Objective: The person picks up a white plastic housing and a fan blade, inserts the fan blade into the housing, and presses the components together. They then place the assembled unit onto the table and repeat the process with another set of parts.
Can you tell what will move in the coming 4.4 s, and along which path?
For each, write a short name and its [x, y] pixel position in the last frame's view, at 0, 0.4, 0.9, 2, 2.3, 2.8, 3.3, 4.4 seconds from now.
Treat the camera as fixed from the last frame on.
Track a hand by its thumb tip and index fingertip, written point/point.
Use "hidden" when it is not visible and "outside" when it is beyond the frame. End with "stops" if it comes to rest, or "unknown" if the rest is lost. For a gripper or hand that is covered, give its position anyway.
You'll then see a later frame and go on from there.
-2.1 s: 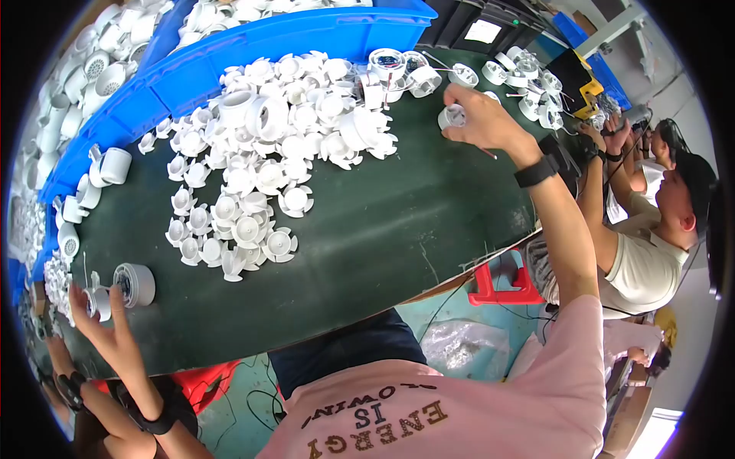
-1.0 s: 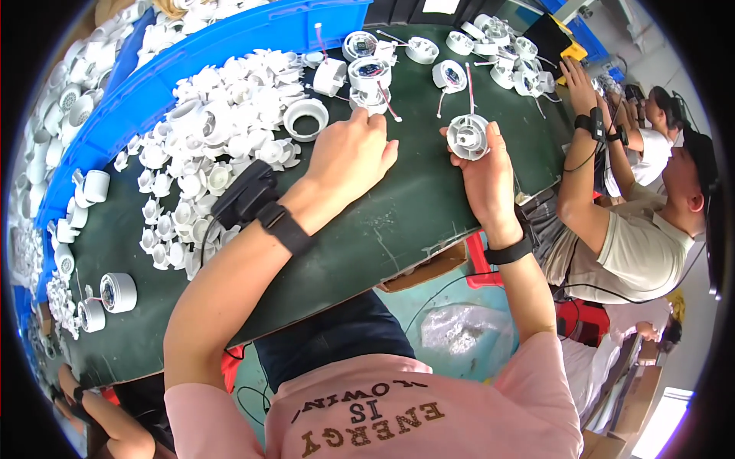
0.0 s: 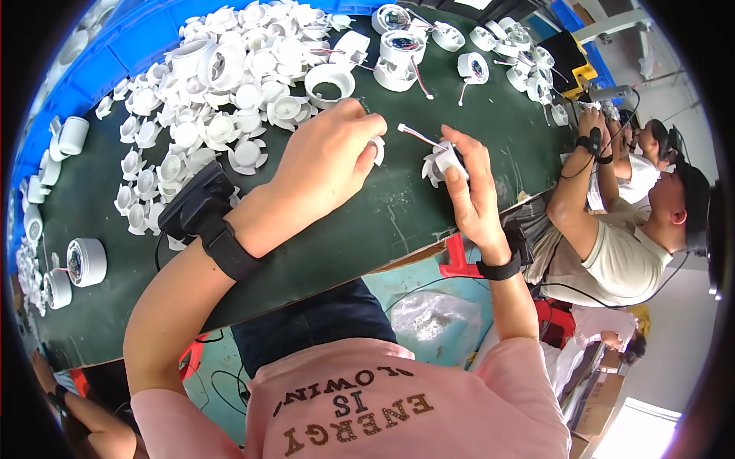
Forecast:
white round module with wire: [449, 161] [459, 155] [227, 270] [217, 259] [220, 270] [221, 305] [216, 352] [340, 260]
white fan blade: [433, 169] [443, 168] [252, 303] [234, 254] [237, 262] hidden hidden hidden
white fan blade: [377, 149] [370, 151] [360, 153] stops
white ring housing: [223, 67] [223, 67] [219, 62] [273, 233] [279, 239] [265, 298] [257, 345] [321, 238]
left hand: [369, 148]/[373, 139] [382, 177]/[390, 138] [225, 266]/[242, 221] [164, 237]/[229, 210] [189, 250]/[222, 214] [213, 299]/[243, 257] [209, 339]/[241, 283] unknown
right hand: [448, 170]/[449, 135] [459, 160]/[447, 132] [239, 91]/[232, 46] [271, 288]/[257, 185] [268, 285]/[259, 197] [252, 327]/[213, 259] [255, 365]/[199, 312] [311, 266]/[341, 205]

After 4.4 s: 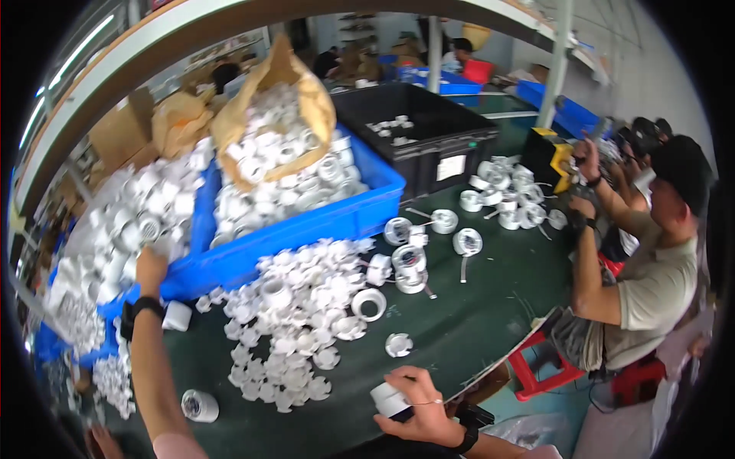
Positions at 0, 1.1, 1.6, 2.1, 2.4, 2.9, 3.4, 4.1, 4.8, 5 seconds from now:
white round module with wire: [400, 410] [370, 430] [365, 417] [364, 429] [378, 405] [219, 412] [201, 391] stops
white fan blade: [399, 344] [399, 344] [399, 344] [399, 344] [399, 344] [399, 344] [399, 344] [399, 344] [333, 424] [334, 427]
white ring housing: [387, 398] [358, 427] [354, 420] [353, 432] hidden hidden hidden hidden hidden hidden
white outer shell with bracket: hidden [334, 422] [335, 421] [336, 427] [355, 402] [229, 415] [213, 394] stops
white round module with wire: [467, 242] [467, 242] [467, 242] [467, 242] [467, 242] [467, 242] [411, 329] [400, 334] [286, 418] [276, 430]
white ring housing: [276, 293] [276, 293] [276, 293] [276, 293] [276, 293] [276, 293] [276, 293] [276, 293] [276, 293] [286, 277]
left hand: [167, 250]/[157, 245] [331, 417]/[335, 388] [334, 412]/[338, 388] [338, 417]/[345, 393] [369, 406]/[354, 372] [219, 402]/[221, 388] [191, 383]/[181, 372] [297, 432]/[281, 406] [297, 417]/[294, 393] [284, 426]/[291, 413]
right hand: [382, 415]/[396, 377] [367, 448]/[362, 401] [362, 453]/[360, 391] outside/[361, 397] [370, 436]/[377, 382] [478, 258]/[475, 228] [422, 335]/[413, 301] [419, 338]/[409, 310] [298, 374]/[290, 366] [285, 291]/[289, 276]

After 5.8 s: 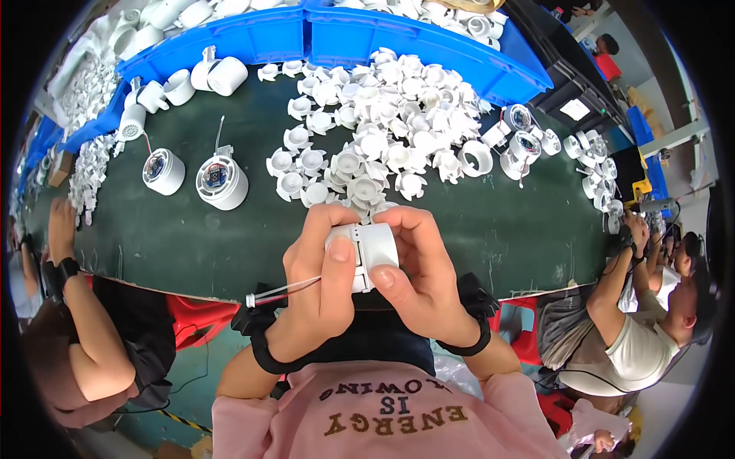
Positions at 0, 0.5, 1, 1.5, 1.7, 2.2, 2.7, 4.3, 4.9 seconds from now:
white round module with wire: [347, 258] [379, 267] [416, 288] [463, 274] [460, 275] [470, 269] [447, 276] [238, 222] hidden
white ring housing: [378, 252] [408, 264] [426, 287] [461, 255] [456, 258] [456, 253] [421, 266] hidden hidden
white outer shell with bracket: hidden hidden hidden hidden [204, 1] outside [422, 257] [239, 210] [184, 223]
left hand: [343, 237]/[353, 224] [372, 253]/[375, 228] [408, 273]/[411, 241] [374, 119]/[366, 66] [222, 2]/[190, 5] [184, 5]/[188, 14] [397, 237]/[395, 225] [238, 220]/[221, 185] [166, 204]/[169, 207]
right hand: [373, 272]/[379, 219] [396, 288]/[406, 229] [428, 317]/[424, 222] [440, 284]/[473, 227] [436, 285]/[470, 239] [442, 288]/[479, 239] [418, 307]/[447, 242] [581, 160]/[597, 147] [581, 159]/[590, 159]

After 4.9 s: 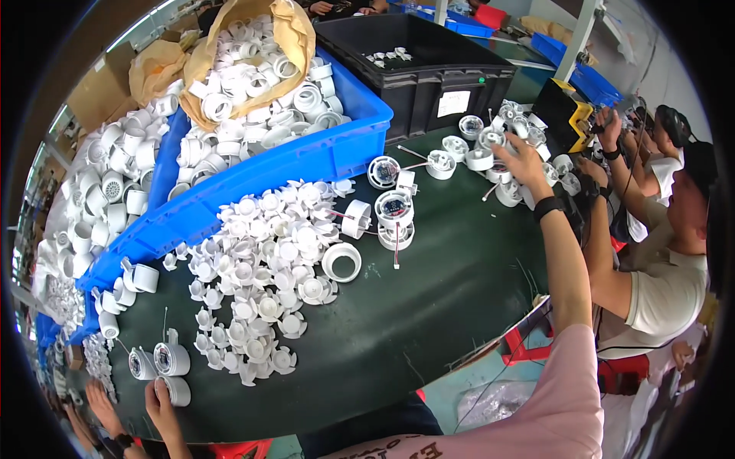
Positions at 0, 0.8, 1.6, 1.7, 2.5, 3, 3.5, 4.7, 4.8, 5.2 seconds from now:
white outer shell with bracket: [177, 391] [134, 394] stops
white ring housing: [341, 262] [341, 262] [341, 262] [341, 262] [341, 262] [341, 262] [341, 262] [311, 408] [310, 411] [307, 418]
white round module with wire: hidden [483, 238] [395, 321] [345, 304] [411, 316] [363, 318] [355, 319] [280, 411] [281, 414] [276, 422]
white fan blade: hidden hidden hidden hidden [356, 327] [356, 327] [351, 326] [294, 408] [292, 412] [289, 419]
left hand: [158, 382]/[163, 381] [209, 410]/[192, 393] [356, 374]/[363, 353] [358, 391]/[363, 366] [369, 402]/[351, 369] [356, 396]/[350, 382] [349, 404]/[339, 383] [265, 404]/[286, 385] [262, 404]/[284, 385] [260, 416]/[283, 389]
right hand: [495, 147]/[508, 136] [482, 253]/[477, 227] [405, 329]/[400, 293] [345, 313]/[338, 274] [406, 342]/[409, 270] [359, 326]/[357, 291] [359, 320]/[346, 296] [309, 431]/[305, 384] [310, 430]/[300, 388] [308, 436]/[296, 394]

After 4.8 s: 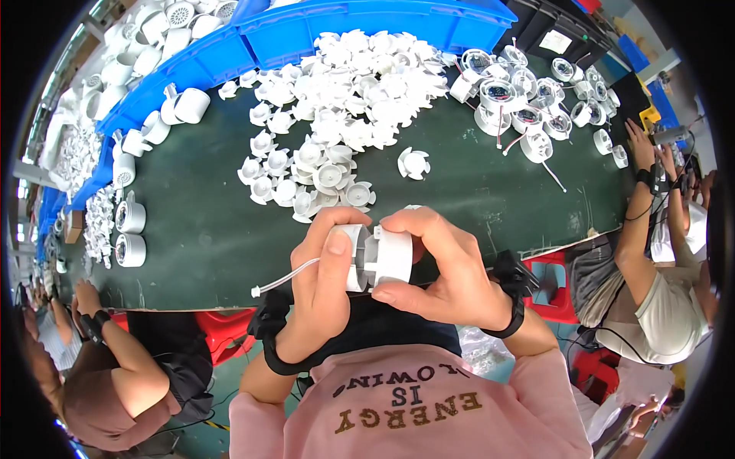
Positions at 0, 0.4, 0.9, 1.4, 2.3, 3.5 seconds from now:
white ring housing: [393, 257] [390, 264] [399, 284] [432, 224] [419, 227] [369, 356]
white round module with wire: [353, 257] [349, 264] [369, 279] [426, 249] [423, 252] [385, 357]
white outer shell with bracket: hidden hidden hidden hidden [179, 22] [350, 369]
left hand: [341, 233]/[362, 222] [340, 246]/[363, 224] [363, 270]/[379, 237] [411, 305]/[412, 192] [185, 30]/[185, 31] [360, 380]/[349, 325]
right hand: [377, 289]/[392, 221] [377, 296]/[389, 226] [384, 321]/[381, 226] [403, 269]/[434, 192] [403, 265]/[443, 192] [372, 396]/[378, 319]

